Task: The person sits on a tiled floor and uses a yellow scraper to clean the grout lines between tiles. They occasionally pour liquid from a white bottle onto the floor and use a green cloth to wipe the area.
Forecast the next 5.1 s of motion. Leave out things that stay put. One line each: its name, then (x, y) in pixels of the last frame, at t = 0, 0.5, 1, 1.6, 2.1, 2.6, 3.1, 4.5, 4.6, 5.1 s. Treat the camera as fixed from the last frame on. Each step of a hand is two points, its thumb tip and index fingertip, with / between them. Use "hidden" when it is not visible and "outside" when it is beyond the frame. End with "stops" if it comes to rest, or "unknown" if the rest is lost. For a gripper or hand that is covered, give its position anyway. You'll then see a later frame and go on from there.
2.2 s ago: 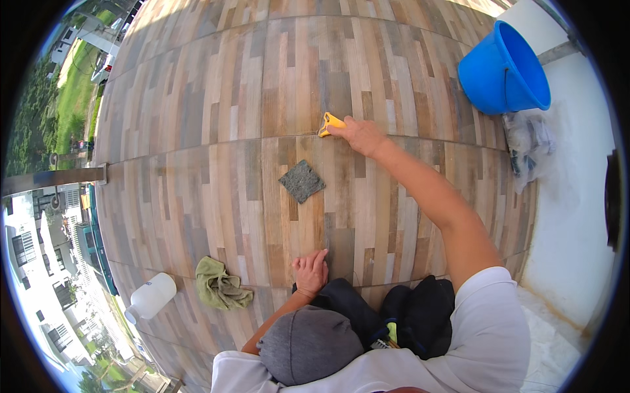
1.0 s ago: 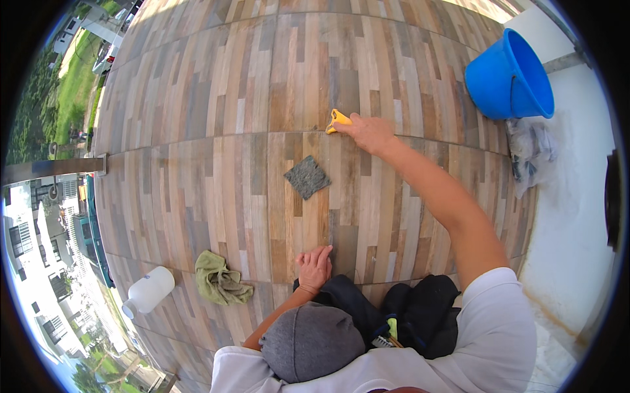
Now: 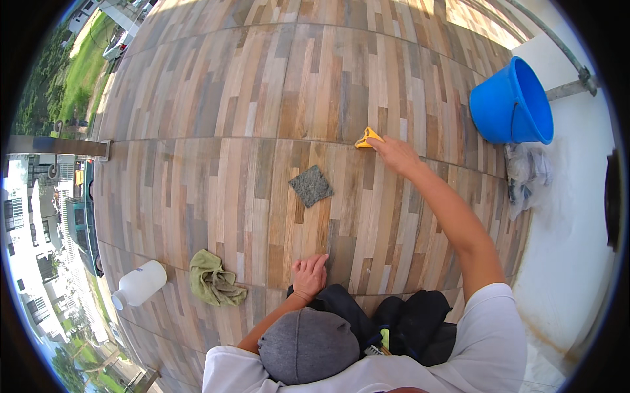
yellow scraper: (371, 138) (365, 136) (347, 133) (320, 125) (312, 123) (319, 127) (345, 116) (352, 133) (354, 144) (353, 144)
right hand: (378, 149)/(367, 142) (374, 149)/(361, 145) (359, 146)/(346, 143) (334, 142)/(320, 137) (326, 141)/(313, 135) (329, 142)/(316, 137) (355, 125)/(348, 116) (357, 150)/(349, 135) (358, 158)/(352, 144) (356, 158)/(351, 143)

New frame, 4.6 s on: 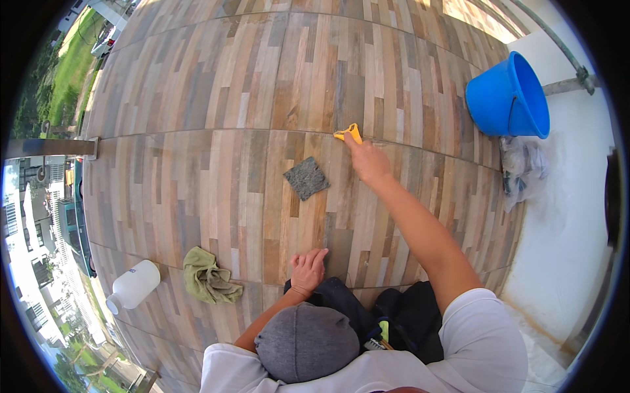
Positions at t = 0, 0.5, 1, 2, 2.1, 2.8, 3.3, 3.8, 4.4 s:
yellow scraper: (352, 134) (352, 134) (353, 127) (399, 137) (399, 137) (397, 132) (399, 133) (407, 154) (399, 156)
right hand: (357, 149)/(350, 134) (355, 149)/(349, 133) (356, 145)/(348, 130) (409, 153)/(391, 142) (408, 153)/(390, 142) (408, 149)/(389, 138) (406, 148)/(386, 140) (411, 159)/(410, 144) (405, 161)/(400, 147)

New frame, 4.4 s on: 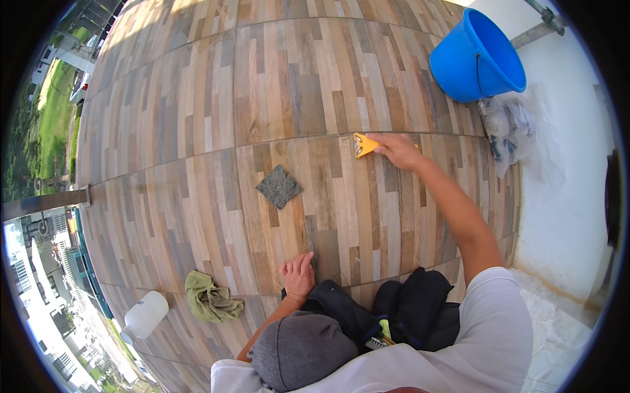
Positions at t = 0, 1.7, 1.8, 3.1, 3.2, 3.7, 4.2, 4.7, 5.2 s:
yellow scraper: (367, 145) (373, 146) (369, 146) (374, 139) (367, 143) (395, 148) (380, 141) (385, 142) (371, 141)
right hand: (374, 148)/(367, 136) (376, 136)/(377, 139) (373, 136)/(374, 139) (374, 131)/(374, 134) (368, 135)/(368, 138) (399, 141)/(400, 145) (385, 132)/(389, 137) (385, 132)/(387, 137) (373, 132)/(376, 137)

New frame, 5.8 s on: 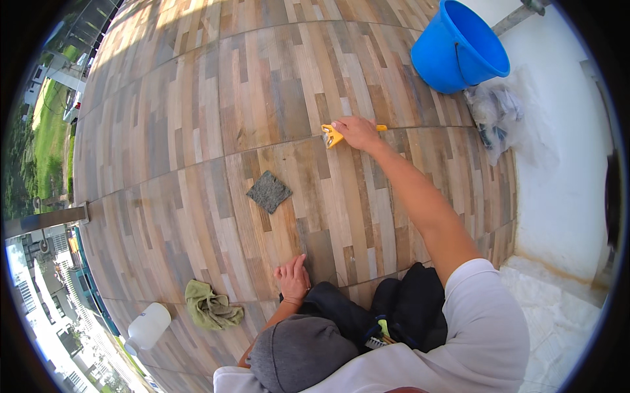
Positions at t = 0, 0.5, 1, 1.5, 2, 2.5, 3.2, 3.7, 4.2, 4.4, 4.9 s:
yellow scraper: (334, 135) (368, 119) (351, 122) (339, 123) (352, 121) (357, 119) (329, 124) (383, 126) (357, 123) (308, 127) (417, 144)
right hand: (337, 128)/(344, 131) (367, 126)/(371, 113) (353, 127)/(356, 115) (343, 130)/(346, 118) (350, 128)/(355, 116) (352, 126)/(357, 115) (333, 128)/(338, 117) (389, 135)/(391, 120) (361, 128)/(360, 115) (319, 133)/(319, 118) (420, 148)/(425, 138)

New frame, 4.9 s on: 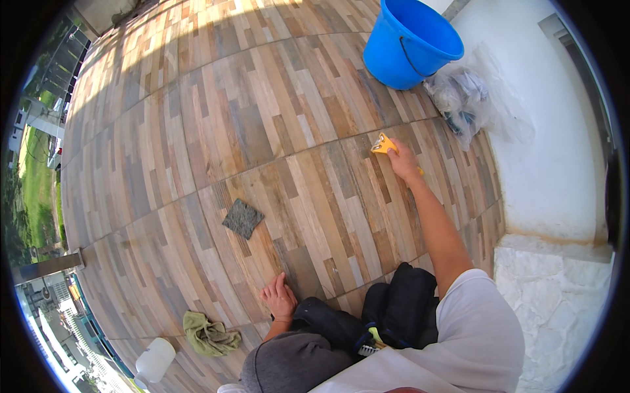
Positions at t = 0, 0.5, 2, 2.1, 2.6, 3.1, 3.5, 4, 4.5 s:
yellow scraper: (386, 145) (365, 120) (397, 116) (394, 117) (381, 121) (384, 122) (383, 121) (374, 123) (371, 124)
left hand: (286, 286)/(282, 274) (288, 287)/(285, 274) (255, 295)/(247, 283) (234, 300)/(223, 287) (253, 336)/(238, 324) (245, 334)/(223, 326) (244, 335)/(223, 326) unknown
right hand: (388, 149)/(393, 138) (368, 128)/(368, 121) (400, 123)/(394, 106) (397, 124)/(392, 107) (388, 123)/(379, 114) (390, 123)/(381, 114) (387, 123)/(378, 114) (382, 125)/(372, 116) (375, 125)/(365, 117)

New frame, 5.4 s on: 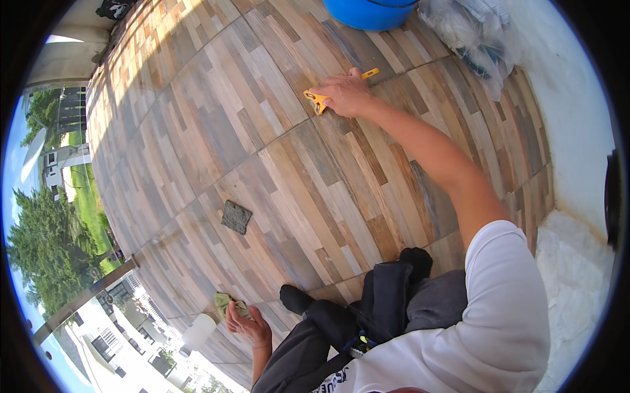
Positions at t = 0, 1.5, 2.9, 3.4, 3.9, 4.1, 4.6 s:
yellow scraper: (320, 101) (380, 94) (352, 109) (342, 103) (450, 90) (443, 91) (429, 66)
left hand: (250, 309)/(231, 303) (263, 352)/(275, 343) (258, 356)/(269, 342) (250, 358)/(260, 343) (247, 353)/(258, 341) (249, 350)/(261, 339) (177, 375)/(166, 352)
right hand: (328, 99)/(313, 91) (387, 81)/(383, 83) (361, 93)/(358, 99) (351, 100)/(349, 94) (452, 97)/(456, 84) (447, 94)/(446, 86) (434, 74)/(432, 68)

